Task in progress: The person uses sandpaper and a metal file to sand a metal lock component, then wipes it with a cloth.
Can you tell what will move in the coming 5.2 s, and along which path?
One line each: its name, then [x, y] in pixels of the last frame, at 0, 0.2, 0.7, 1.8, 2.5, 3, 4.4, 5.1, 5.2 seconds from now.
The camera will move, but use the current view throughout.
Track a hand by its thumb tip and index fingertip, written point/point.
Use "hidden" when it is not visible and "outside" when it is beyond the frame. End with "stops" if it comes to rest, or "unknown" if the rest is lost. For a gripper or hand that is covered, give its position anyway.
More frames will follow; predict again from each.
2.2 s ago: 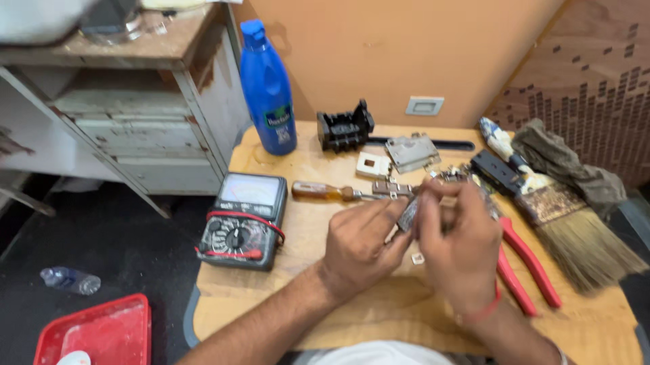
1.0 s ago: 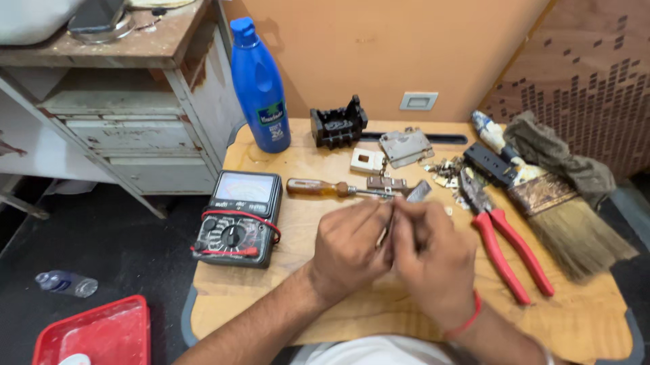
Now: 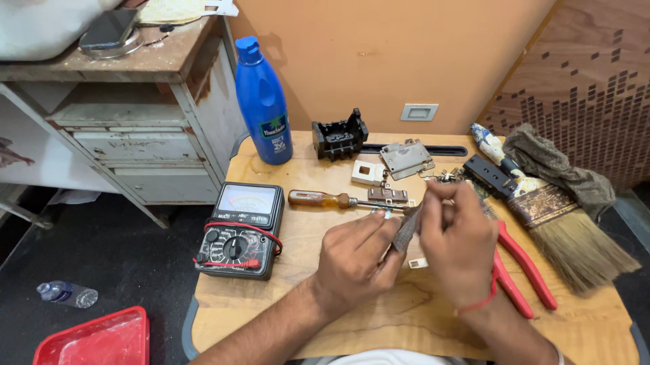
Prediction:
gray E-shaped metal lock component: [404, 232] [398, 218] [405, 218] [388, 234] [389, 245] [396, 245] [397, 238] [402, 243] [409, 228]
folded reddish-brown sandpaper: [424, 212] [422, 204] [441, 210] [411, 218] [399, 239] [407, 246] [408, 232] [408, 229] [396, 264]
left hand: [394, 244]/[393, 217] [390, 239]/[391, 211] [401, 231]/[395, 208] [404, 236]/[398, 205] [405, 244]/[396, 209] [407, 241]/[393, 206] [403, 239]/[391, 201] [410, 248]/[401, 208] [409, 251]/[406, 206]
right hand: [422, 199]/[423, 193] [423, 195]/[426, 194] [452, 206]/[426, 190] [415, 213]/[421, 202] [412, 217]/[417, 214] [411, 218]/[418, 213] [406, 237]/[418, 232] [409, 228]/[421, 222] [402, 238]/[416, 236]

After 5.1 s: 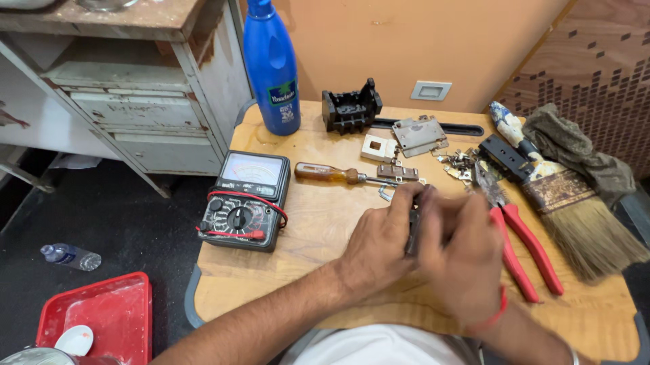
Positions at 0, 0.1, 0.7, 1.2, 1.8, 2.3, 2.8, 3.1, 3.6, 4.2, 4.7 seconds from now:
gray E-shaped metal lock component: [415, 224] [424, 209] [426, 208] [417, 228] [413, 220] [400, 208] [412, 225] [409, 223] [407, 227] [409, 221] [411, 209]
folded reddish-brown sandpaper: [424, 210] [409, 244] [408, 241] [433, 200] [492, 176] [434, 203] [424, 206] [420, 207] [415, 216] [420, 208] [419, 212]
left hand: [423, 230]/[417, 187] [422, 233]/[423, 186] [421, 238]/[421, 188] [417, 227]/[417, 189] [433, 221]/[427, 190] [414, 213]/[420, 189] [426, 223]/[421, 191] [423, 222]/[413, 190] [428, 224]/[418, 190] [424, 229]/[419, 188] [425, 214]/[412, 178]
right hand: [425, 209]/[439, 203] [416, 218]/[432, 218] [421, 217]/[433, 214] [429, 199]/[442, 202] [498, 169]/[494, 161] [442, 196]/[449, 193] [434, 190]/[443, 190] [434, 189]/[443, 190] [429, 194]/[438, 193] [426, 192]/[438, 193] [414, 208]/[423, 210]

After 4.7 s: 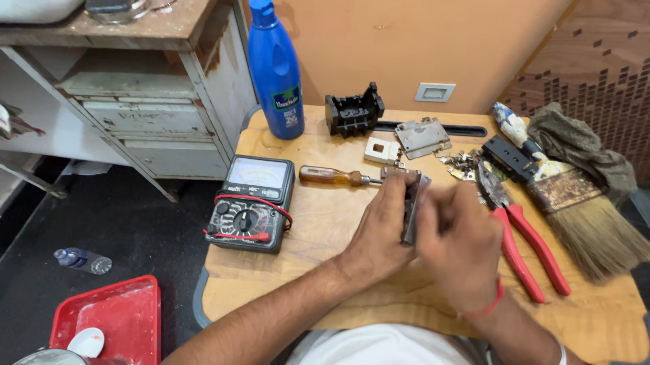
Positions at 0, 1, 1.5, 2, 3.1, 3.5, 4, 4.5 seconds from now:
gray E-shaped metal lock component: [413, 210] [413, 227] [419, 226] [426, 212] [417, 224] [417, 228] [406, 198] [433, 229]
folded reddish-brown sandpaper: [421, 213] [424, 208] [436, 199] [400, 240] [429, 199] [426, 201] [406, 228] [459, 170]
left hand: [427, 215]/[414, 180] [431, 232]/[429, 193] [422, 226]/[429, 188] [423, 236]/[427, 192] [423, 234]/[418, 193] [422, 228]/[423, 190] [408, 215]/[403, 176] [427, 240]/[437, 197]
right hand: [417, 209]/[425, 211] [420, 203]/[432, 206] [433, 198]/[448, 207] [411, 223]/[420, 222] [428, 200]/[438, 206] [430, 198]/[438, 199] [421, 200]/[430, 195] [458, 156]/[453, 158]

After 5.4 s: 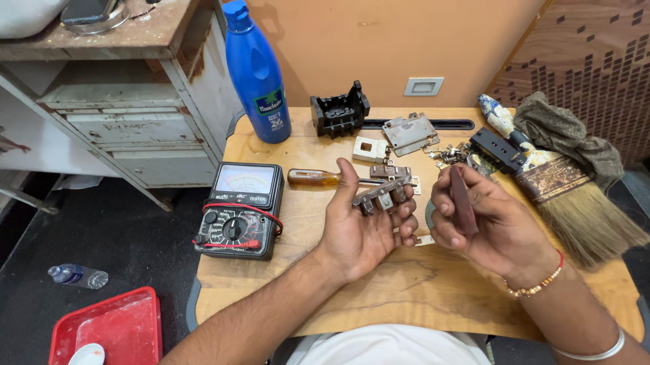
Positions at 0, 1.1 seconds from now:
folded reddish-brown sandpaper: [462, 203] [487, 216]
left hand: [335, 160]/[407, 195] [338, 161]/[393, 189]
right hand: [463, 191]/[442, 185] [555, 150]/[565, 128]

